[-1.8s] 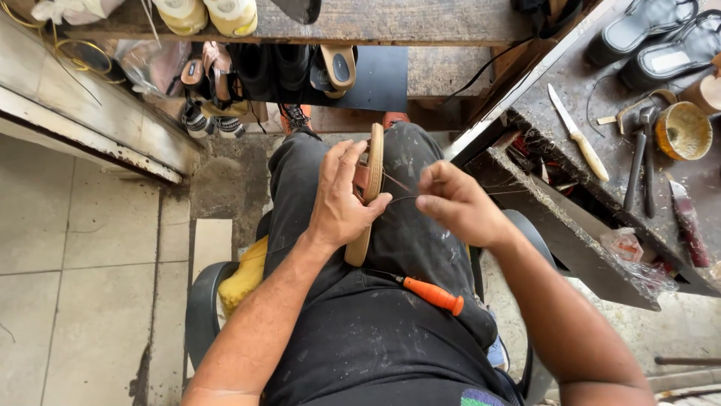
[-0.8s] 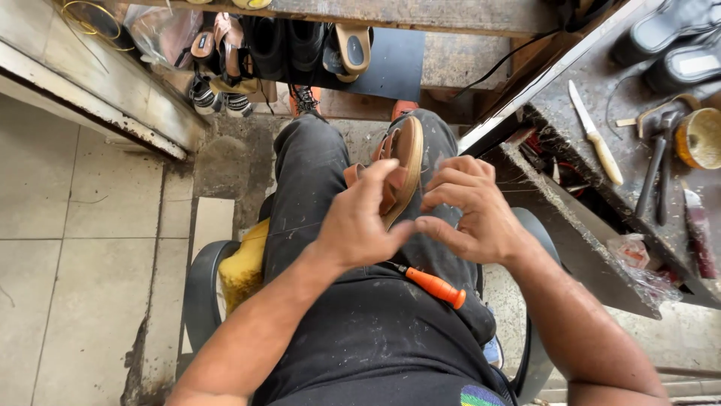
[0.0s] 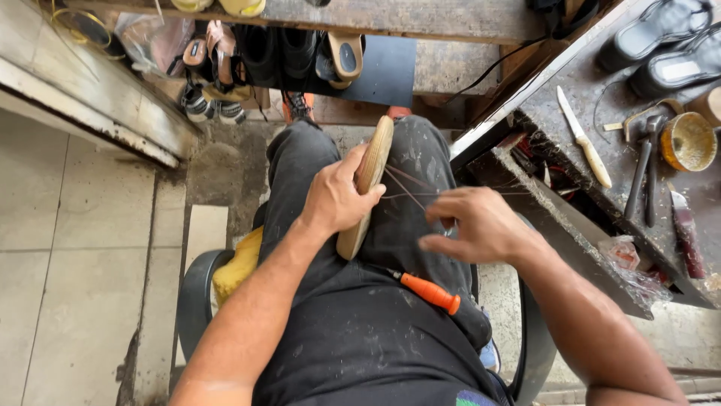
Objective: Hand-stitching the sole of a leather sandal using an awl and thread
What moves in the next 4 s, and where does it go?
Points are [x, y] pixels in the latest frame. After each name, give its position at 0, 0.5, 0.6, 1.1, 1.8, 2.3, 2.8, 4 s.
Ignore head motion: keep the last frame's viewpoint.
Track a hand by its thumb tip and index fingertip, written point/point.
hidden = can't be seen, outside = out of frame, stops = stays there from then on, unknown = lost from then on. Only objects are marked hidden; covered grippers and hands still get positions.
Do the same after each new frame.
brown leather sandal: [366, 189] [355, 190] [356, 200] [353, 194] [354, 191] [354, 191] [356, 190] [358, 187]
thin stitching thread: [408, 189] [413, 198] [421, 227] [419, 191] [440, 157] [455, 145] hidden [423, 163]
left hand: [378, 192]/[370, 149] [367, 185]/[353, 149] [365, 187]/[353, 151] [358, 198]/[343, 154] [267, 203]/[251, 172] [149, 233]/[111, 221] [318, 224]/[307, 236] [72, 322]/[26, 321]
right hand: [423, 248]/[438, 230] [466, 287]/[463, 272] [495, 322]/[471, 306] [435, 225]/[460, 128] [528, 150]/[536, 135] [621, 127]/[646, 107] [354, 166]/[373, 146] [401, 230]/[412, 197]

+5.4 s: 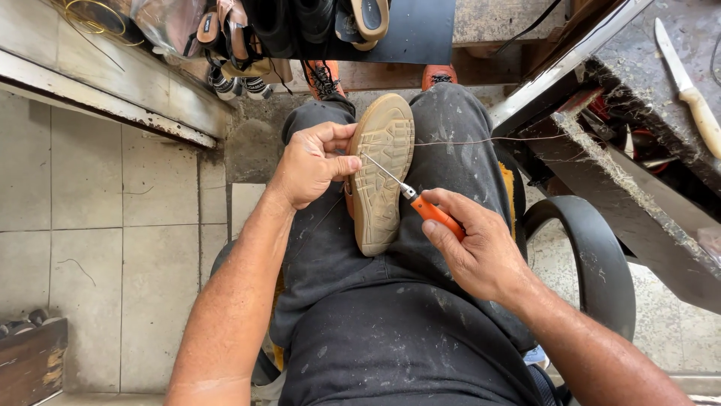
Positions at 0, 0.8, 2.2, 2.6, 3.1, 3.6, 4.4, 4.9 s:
brown leather sandal: [380, 175] [402, 186] [398, 175] [397, 174] [397, 171] [405, 185] stops
orange-handled awl: [428, 210] [499, 216] [475, 206] [473, 206] [467, 203] [483, 213] [468, 195] hidden
left hand: [366, 163]/[361, 130] [393, 198]/[408, 158] [387, 193]/[424, 129] [383, 189]/[421, 126] [382, 186]/[421, 124] [404, 214]/[382, 183] [415, 191]/[410, 166] [426, 193]/[413, 149]
right hand: [425, 219]/[422, 190] [509, 231]/[492, 204] [490, 223]/[470, 193] [485, 221]/[465, 195] [477, 220]/[457, 188] [491, 225]/[472, 195] [474, 204]/[456, 179] [441, 177]/[446, 166]

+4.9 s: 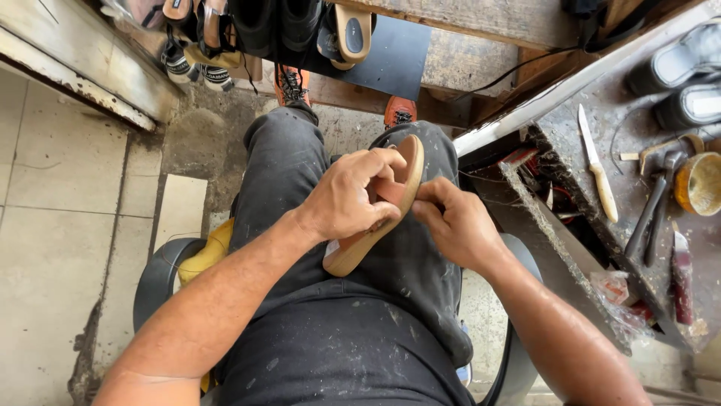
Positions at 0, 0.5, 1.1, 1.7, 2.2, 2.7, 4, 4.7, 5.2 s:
brown leather sandal: [385, 206] [392, 210] [381, 208] [381, 205] [385, 206] [382, 207] [386, 241] [382, 205] [378, 195]
thin stitching thread: hidden hidden [286, 236] [302, 221] [310, 214] [267, 207] [255, 253] [256, 254] [457, 190]
left hand: [401, 216]/[397, 174] [393, 235]/[377, 143] [128, 259]/[140, 253] [343, 195]/[378, 206] [308, 233]/[303, 208] [160, 222]/[158, 216] [351, 311]/[402, 263] [386, 242]/[374, 204] [382, 226]/[360, 193]
right hand: [414, 203]/[419, 193] [426, 202]/[437, 184] [426, 204]/[436, 203] [430, 197]/[427, 198] [429, 200]/[429, 203] [429, 201]/[426, 206] [425, 261]/[423, 266] [408, 222]/[424, 220] [460, 213]/[518, 194]

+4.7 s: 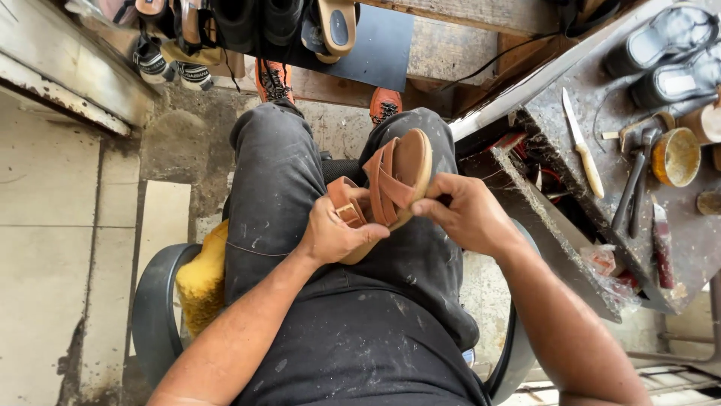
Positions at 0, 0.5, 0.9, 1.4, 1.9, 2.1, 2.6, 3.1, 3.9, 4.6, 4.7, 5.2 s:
brown leather sandal: [383, 194] [377, 185] [371, 184] [383, 184] [358, 180] [354, 181] [353, 185] [357, 186] [357, 186] [357, 192] stops
orange-handled awl: hidden [580, 201] [397, 287] [413, 298] stops
thin stitching thread: [259, 251] [455, 175] [445, 202] [421, 169] [408, 175] [418, 182] [431, 179] [402, 164] [422, 147] [318, 239] [287, 274] [440, 177]
left hand: [390, 230]/[374, 195] [384, 216]/[359, 184] [364, 243]/[347, 198] [365, 209]/[358, 191] [373, 187]/[360, 131] [367, 187]/[356, 133] [365, 191]/[357, 138] [342, 210]/[311, 146] [322, 228]/[311, 212] [245, 319]/[233, 350] [228, 332]/[220, 367] [20, 305]/outside
right hand: [411, 210]/[426, 207] [461, 197]/[513, 176] [385, 276]/[392, 248] [442, 190]/[445, 179] [450, 221]/[455, 195] [507, 264]/[495, 251] [484, 207]/[485, 187] [446, 155]/[450, 171] [699, 131]/outside [360, 173]/[405, 169] [362, 175]/[400, 174] [404, 291]/[418, 279]

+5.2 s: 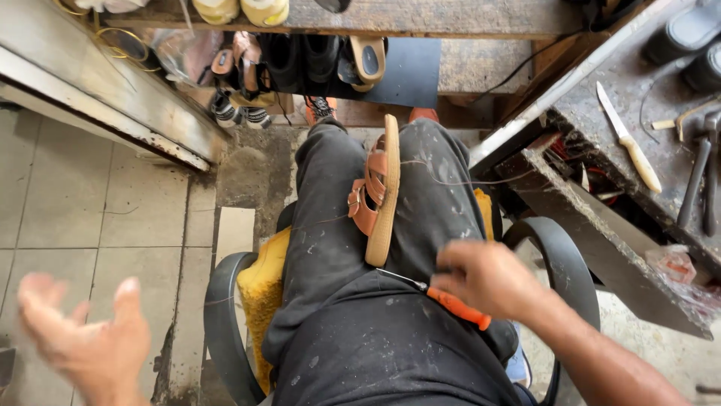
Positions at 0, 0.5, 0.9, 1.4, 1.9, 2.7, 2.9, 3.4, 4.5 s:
brown leather sandal: [379, 194] [388, 182] [382, 184] [382, 186] [392, 189] [395, 192] [395, 190] [393, 188] [397, 182]
orange-handled awl: [448, 301] [463, 279] [440, 216] [432, 212] [471, 224] [469, 214] [462, 210] [462, 211] [452, 202]
left hand: [129, 282]/[32, 276] [395, 170]/[389, 132] [372, 181]/[377, 142] [377, 182]/[373, 142] [390, 202]/[403, 151] [387, 208]/[417, 138] [387, 206]/[415, 138] [388, 206]/[412, 136] [402, 203]/[388, 129]
right hand: [432, 286]/[445, 274] [465, 289]/[458, 270] [444, 229]/[437, 202] [435, 225]/[427, 198] [469, 242]/[458, 203] [477, 230]/[463, 204] [469, 225]/[454, 198] [467, 222]/[452, 197] [441, 210]/[438, 196]

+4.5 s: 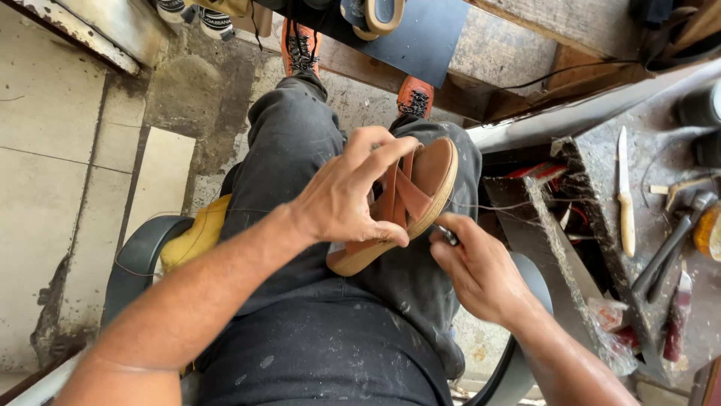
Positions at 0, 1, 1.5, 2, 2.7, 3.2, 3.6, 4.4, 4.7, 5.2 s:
brown leather sandal: [401, 208] [400, 208] [405, 212] [403, 219] [391, 208] [381, 200] [382, 200] [396, 206] [372, 203] [369, 208]
orange-handled awl: [451, 237] [467, 269] [475, 284] [497, 286] [559, 302] [611, 316] [415, 345] stops
thin stitching thread: [493, 208] [328, 234] hidden hidden [256, 252] [463, 216] [470, 212] [448, 219] [443, 247] [440, 204]
left hand: [407, 246]/[412, 141] [239, 217]/[262, 228] [348, 164]/[403, 184] [390, 241]/[424, 216] [394, 240]/[375, 200] [393, 233]/[373, 188] [382, 227]/[362, 197] [415, 222]/[430, 161] [389, 204]/[402, 143] [383, 213]/[396, 147]
right hand: [439, 247]/[436, 224] [446, 218]/[446, 213] [452, 219]/[449, 220] [448, 226]/[446, 233] [416, 215]/[441, 219] [483, 264]/[521, 255] [449, 254]/[455, 257] [468, 247]/[486, 235] [453, 336]/[462, 324] [481, 230]/[478, 215]

